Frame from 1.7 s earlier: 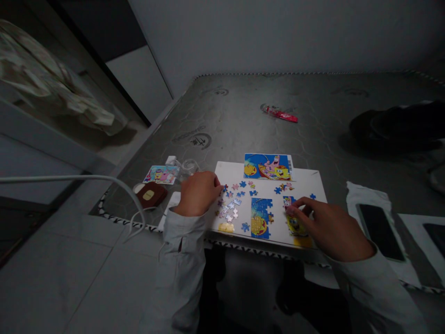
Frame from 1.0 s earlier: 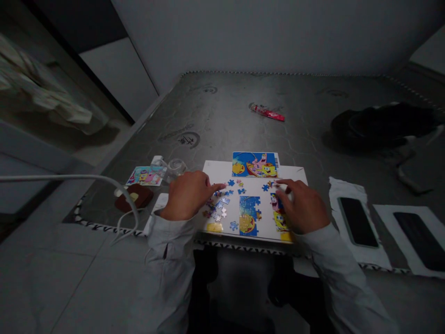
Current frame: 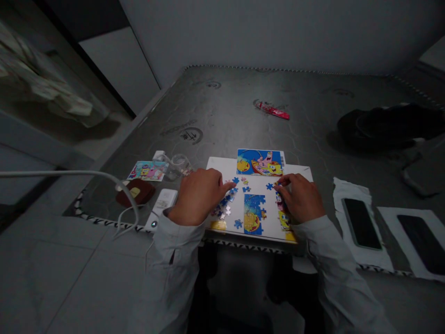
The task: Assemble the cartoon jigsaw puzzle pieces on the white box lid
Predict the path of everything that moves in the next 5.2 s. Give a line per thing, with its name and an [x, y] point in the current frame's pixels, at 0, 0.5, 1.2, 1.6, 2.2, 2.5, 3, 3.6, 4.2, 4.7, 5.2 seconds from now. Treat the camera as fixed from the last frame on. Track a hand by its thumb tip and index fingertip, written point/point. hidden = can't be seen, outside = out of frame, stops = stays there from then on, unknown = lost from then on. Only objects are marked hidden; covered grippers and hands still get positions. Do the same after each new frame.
red and yellow boat puzzle piece: [276, 185] [271, 195] [265, 214] stops
left hand: [235, 184]/[219, 189] [255, 200]/[242, 197] [263, 209]/[252, 205] [262, 209]/[251, 204] [262, 209]/[252, 204] [263, 209]/[254, 203] [236, 189]/[232, 189] [209, 183]/[213, 182] [226, 190]/[224, 186] [231, 191]/[233, 189] [225, 186]/[225, 184]
right hand: [277, 186]/[280, 184] [276, 195]/[271, 194] [273, 210]/[267, 213] [272, 209]/[268, 209] [271, 209]/[270, 207] [290, 194]/[291, 195] [293, 196]/[295, 197] [289, 197]/[291, 199] stops

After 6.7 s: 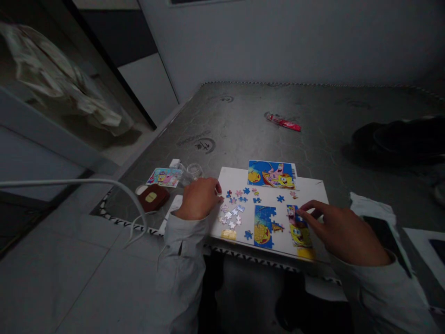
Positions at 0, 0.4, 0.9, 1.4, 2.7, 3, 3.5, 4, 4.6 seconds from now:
blue patterned puzzle piece: hidden hidden hidden [240, 198] [275, 213] [273, 216] [272, 211] [274, 213] [249, 207]
left hand: [221, 200]/[220, 194] [222, 202]/[223, 197] [221, 200]/[224, 194] [238, 201]/[242, 196] [271, 208]/[275, 210] [271, 209]/[272, 211] [266, 212]/[265, 211] [270, 213]/[269, 211] [248, 204]/[246, 206]
right hand: [300, 211]/[302, 213] [300, 212]/[301, 213] [300, 211]/[301, 214] [298, 211]/[300, 213] [281, 212]/[279, 221] [276, 218]/[273, 221] [279, 215]/[278, 219] [279, 213]/[277, 218] [293, 205]/[290, 207]

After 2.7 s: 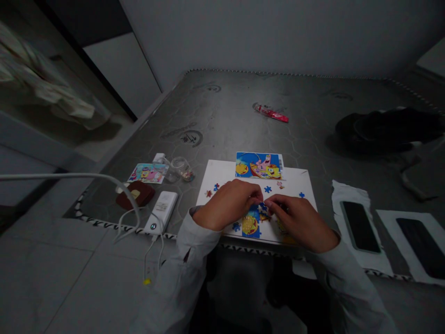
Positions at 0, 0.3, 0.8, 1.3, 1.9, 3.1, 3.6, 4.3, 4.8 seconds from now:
blue patterned puzzle piece: [262, 204] [260, 207] [259, 202] [261, 204] [236, 199] [236, 204] [236, 204] hidden hidden
left hand: [257, 199]/[261, 201] [257, 200]/[259, 202] [253, 203]/[253, 202] [257, 204]/[256, 202] [235, 196]/[233, 199] unknown
right hand: [267, 202]/[265, 211] [263, 209]/[260, 211] [265, 205]/[265, 210] [266, 204]/[264, 208] [279, 195]/[277, 197] [292, 192]/[290, 195] [273, 193]/[269, 182] [268, 195]/[266, 191] [270, 197]/[268, 193]

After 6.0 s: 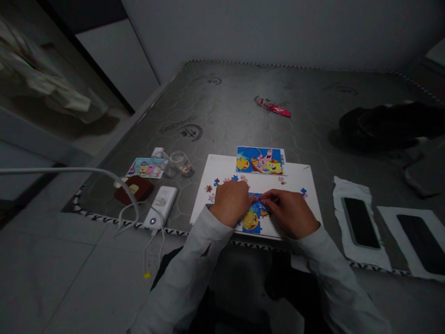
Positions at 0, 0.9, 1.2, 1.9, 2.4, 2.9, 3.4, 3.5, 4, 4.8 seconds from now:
pineapple puzzle section: [252, 215] [252, 215] [252, 215] [252, 215] [252, 215] [252, 215] [252, 215] [252, 215] [252, 215] [266, 207]
left hand: [257, 199]/[243, 195] [258, 199]/[244, 196] [252, 189]/[237, 189] [219, 189]/[213, 188] [215, 187]/[211, 185] [220, 195]/[221, 190] [219, 200]/[219, 198] [219, 200]/[219, 198] [236, 208]/[239, 196] [254, 220]/[256, 198]
right hand: [263, 200]/[261, 200] [269, 198]/[267, 199] [289, 190]/[286, 189] [291, 192]/[290, 193] [290, 192]/[289, 192] [291, 192]/[289, 192] [291, 192]/[290, 192] [291, 192]/[289, 193] [289, 199]/[291, 196] [289, 214]/[294, 204]

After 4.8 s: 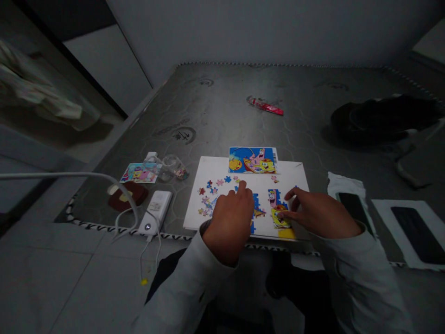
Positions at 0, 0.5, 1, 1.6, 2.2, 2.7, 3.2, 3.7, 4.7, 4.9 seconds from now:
pineapple puzzle section: [255, 208] [258, 207] [258, 207] [258, 207] [256, 207] [252, 207] [252, 208] [244, 207] stops
left hand: [247, 221]/[249, 198] [253, 222]/[252, 196] [253, 222]/[253, 196] [253, 221]/[255, 198] [248, 220]/[253, 197] [243, 215]/[248, 195] [244, 218]/[248, 193] [222, 197]/[237, 182] [219, 191]/[224, 184] [225, 214]/[223, 204]
right hand: [282, 213]/[287, 202] [280, 209]/[287, 205] [280, 209]/[287, 204] [279, 208]/[286, 204] [281, 217]/[273, 189] [284, 216]/[280, 190] [285, 216]/[283, 191] [284, 205]/[287, 191] stops

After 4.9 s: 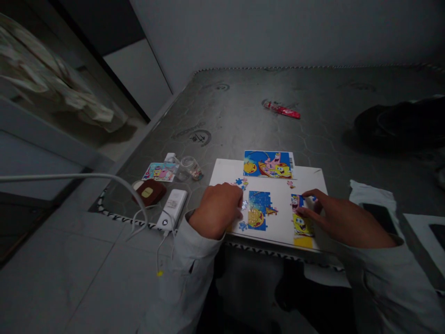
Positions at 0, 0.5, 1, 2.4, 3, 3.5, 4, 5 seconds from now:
left hand: [240, 215]/[238, 206] [234, 213]/[236, 204] [229, 196]/[232, 194] [241, 187]/[241, 181] [253, 198]/[247, 191] [253, 223]/[245, 216] [232, 237]/[229, 230] [245, 309]/[249, 300]
right hand: [299, 207]/[303, 200] [299, 207]/[303, 200] [300, 207]/[303, 200] [301, 208]/[305, 200] [312, 216]/[314, 207] [326, 222]/[326, 214] [360, 314]/[348, 293] [277, 296]/[266, 283]

